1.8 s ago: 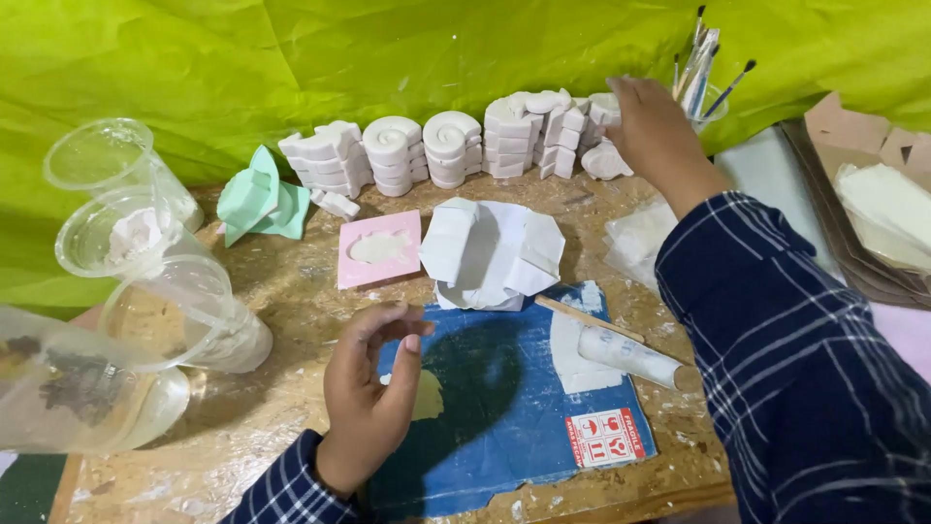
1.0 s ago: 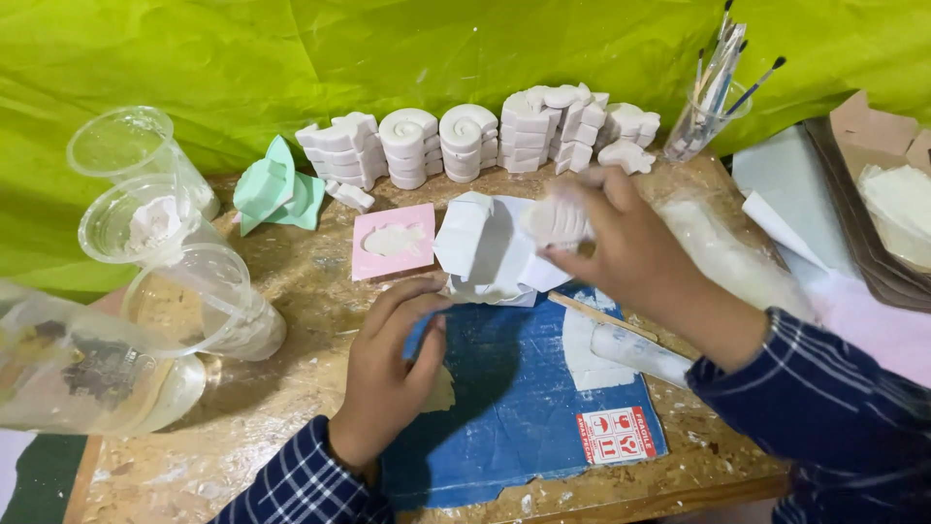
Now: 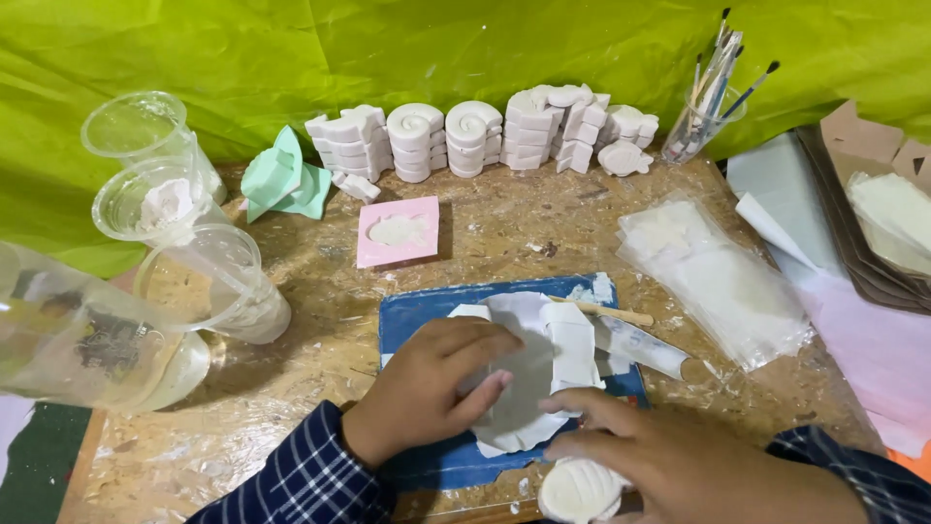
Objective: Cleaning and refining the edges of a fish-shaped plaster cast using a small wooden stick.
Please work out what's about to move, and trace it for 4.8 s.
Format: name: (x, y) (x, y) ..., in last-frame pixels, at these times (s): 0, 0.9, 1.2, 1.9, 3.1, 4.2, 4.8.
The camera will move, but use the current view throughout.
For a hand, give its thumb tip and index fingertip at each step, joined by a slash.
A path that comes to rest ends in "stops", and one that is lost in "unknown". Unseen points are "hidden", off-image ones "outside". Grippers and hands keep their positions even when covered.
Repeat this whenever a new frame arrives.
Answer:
white fish-shaped plaster cast: (580, 491) (487, 326) (484, 335) (502, 355) (495, 345) (493, 338) (488, 336)
folded white paper tray: (527, 370) (541, 384) stops
small flat wooden stick: (608, 311) (608, 311) (604, 311) (627, 271) (532, 348) (545, 342) (574, 321)
left hand: (508, 380)/(516, 348) (471, 328)/(470, 314) (454, 319)/(485, 316) (516, 387)/(508, 327) (515, 387)/(487, 295) (519, 388)/(478, 286) (511, 386)/(478, 279)
right hand: outside/(549, 460) (554, 364)/(549, 289) (632, 331)/(623, 301) (636, 289)/(630, 271) (566, 358)/(544, 335) (583, 347)/(554, 329) (596, 338)/(585, 312)

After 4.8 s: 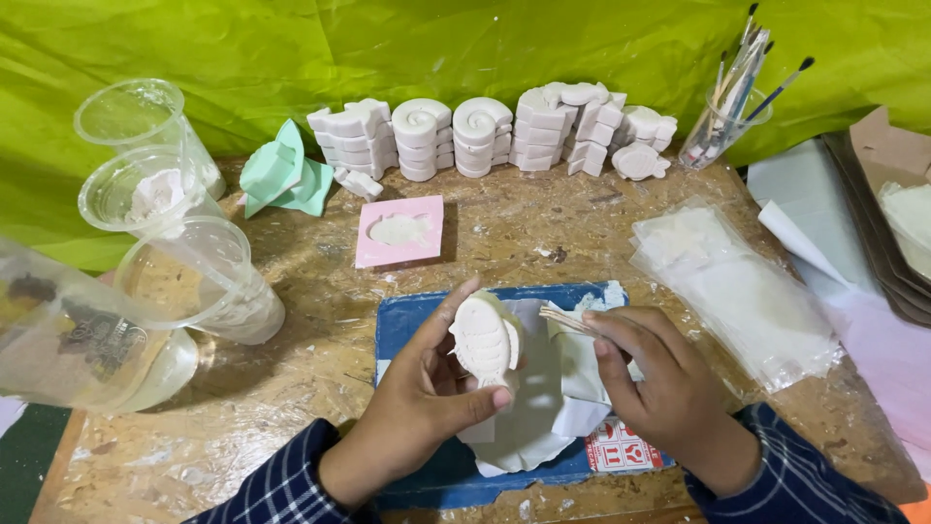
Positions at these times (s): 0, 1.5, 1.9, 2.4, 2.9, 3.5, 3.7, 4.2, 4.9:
white fish-shaped plaster cast: (486, 341) (505, 376) (503, 377) (505, 375) (486, 354) (492, 362) (492, 355) (503, 364) (502, 363)
small flat wooden stick: (579, 325) (544, 364) (547, 356) (590, 293) (610, 314) stops
rolled piece of sandpaper: (666, 366) (666, 366) (666, 366) (666, 366) (644, 366) (632, 318) (625, 336) (576, 365) (577, 374)
left hand: (509, 396)/(478, 279) (473, 358)/(510, 314) (467, 358)/(506, 317) (471, 356)/(511, 321) (454, 337)/(486, 300) (462, 350)/(500, 310) (485, 379)/(497, 303) (510, 407)/(500, 309) (510, 409)/(502, 311)
right hand: (603, 346)/(591, 318) (575, 386)/(560, 357) (576, 385)/(564, 353) (604, 304)/(595, 287) (618, 402)/(605, 331) (612, 279)/(606, 243) (614, 297)/(592, 275) (554, 388)/(546, 357) (550, 398)/(542, 372)

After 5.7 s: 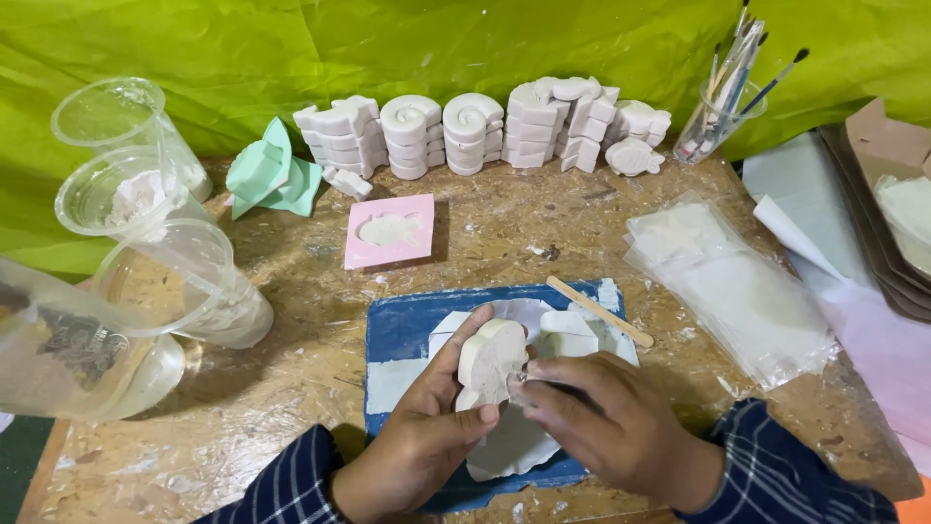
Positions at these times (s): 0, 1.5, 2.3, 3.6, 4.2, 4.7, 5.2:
white fish-shaped plaster cast: (492, 364) (485, 362) (490, 365) (500, 376) (506, 383) stops
rolled piece of sandpaper: (538, 383) (544, 382) (534, 395) (551, 369) (524, 396) stops
left hand: (495, 410)/(491, 309) (488, 404)/(481, 306) (496, 411)/(487, 309) (510, 424)/(499, 321) (518, 436)/(507, 327) stops
right hand: (531, 415)/(526, 388) (540, 405)/(533, 377) (526, 426)/(518, 402) (535, 404)/(531, 372) (534, 427)/(515, 405) stops

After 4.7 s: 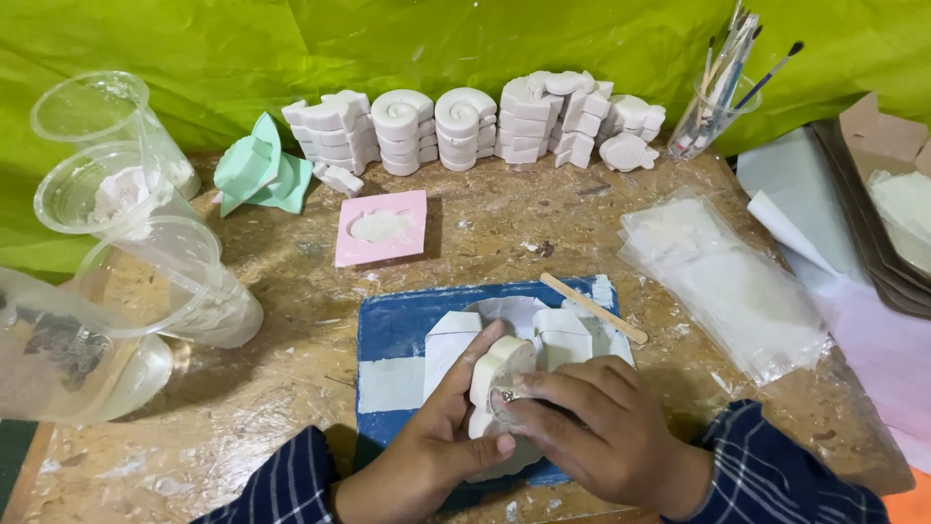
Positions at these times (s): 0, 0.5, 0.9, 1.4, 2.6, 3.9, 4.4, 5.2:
white fish-shaped plaster cast: (500, 383) (501, 385) (498, 385) (497, 385) (496, 386) (491, 380) (489, 377) (477, 364)
rolled piece of sandpaper: (512, 400) (510, 404) (522, 375) (519, 382) (518, 372) (524, 381) (522, 381) (495, 417)
left hand: (512, 436)/(501, 327) (515, 439)/(504, 329) (515, 440)/(501, 330) (514, 440)/(503, 330) (514, 440)/(500, 330) (507, 447)/(492, 319) (452, 364)/(487, 316) (444, 361)/(473, 311)
right hand: (521, 428)/(508, 401) (525, 428)/(504, 405) (522, 410)/(516, 378) (517, 411)/(518, 384) (526, 397)/(514, 369) (522, 407)/(521, 384) (524, 403)/(515, 382) (504, 444)/(489, 419)

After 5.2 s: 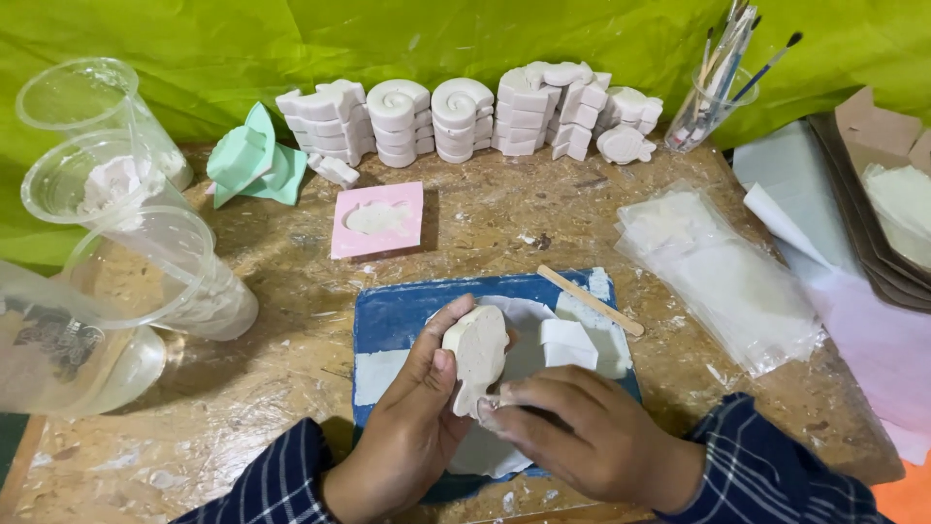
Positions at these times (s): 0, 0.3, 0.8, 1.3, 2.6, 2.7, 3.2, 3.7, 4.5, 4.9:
white fish-shaped plaster cast: (476, 355) (476, 355) (479, 357) (480, 358) (488, 372) (494, 374) stops
rolled piece of sandpaper: (495, 408) (495, 408) (508, 385) (504, 393) (514, 375) (513, 386) (516, 381) (526, 365) (534, 344) (523, 365)
left hand: (443, 351)/(472, 302) (441, 351)/(471, 304) (446, 354)/(473, 306) (450, 358)/(474, 311) (462, 370)/(490, 319) (464, 371)/(499, 321) (466, 369)/(503, 322) (474, 378)/(508, 327) (468, 372)/(503, 323) (468, 370)/(500, 320)
right hand: (503, 434)/(488, 409) (509, 430)/(489, 407) (518, 416)/(502, 390) (513, 422)/(494, 396) (515, 403)/(508, 377) (515, 404)/(508, 385) (522, 404)/(512, 382) (530, 390)/(521, 365) (536, 368)/(531, 343) (527, 391)/(517, 370)

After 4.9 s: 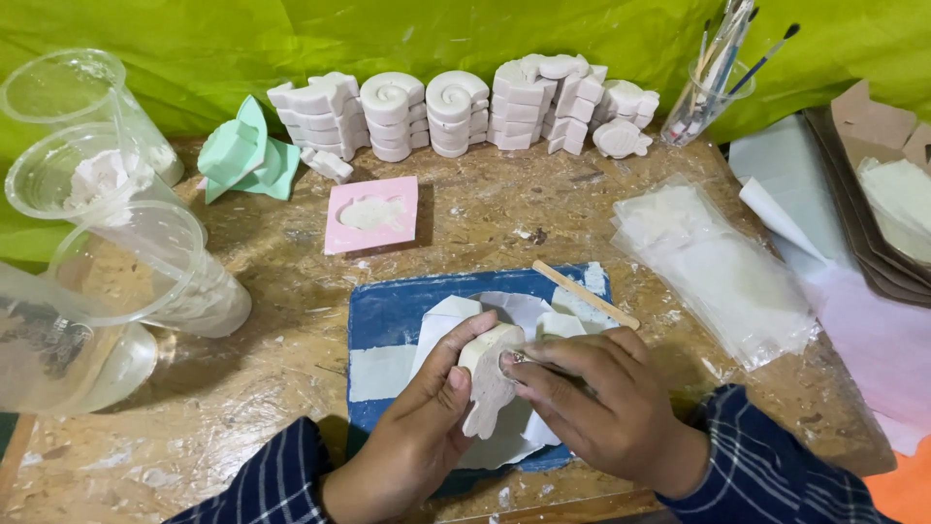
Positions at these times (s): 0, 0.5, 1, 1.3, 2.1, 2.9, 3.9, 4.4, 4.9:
rolled piece of sandpaper: (518, 361) (516, 368) (513, 375) (506, 383) (499, 397) (488, 419) (528, 335) (517, 368) (503, 378)
left hand: (463, 366)/(495, 316) (459, 365)/(494, 314) (454, 360)/(490, 313) (449, 359)/(485, 310) (442, 356)/(476, 306) (454, 362)/(488, 312) (459, 366)/(491, 314) (466, 373)/(497, 318) (469, 374)/(499, 318)
right hand: (522, 386)/(512, 366) (521, 395)/(512, 368) (521, 400)/(510, 380) (517, 392)/(511, 372) (511, 421)/(499, 402) (506, 437)/(487, 421) (527, 357)/(524, 335) (517, 396)/(510, 370) (504, 399)/(501, 377)

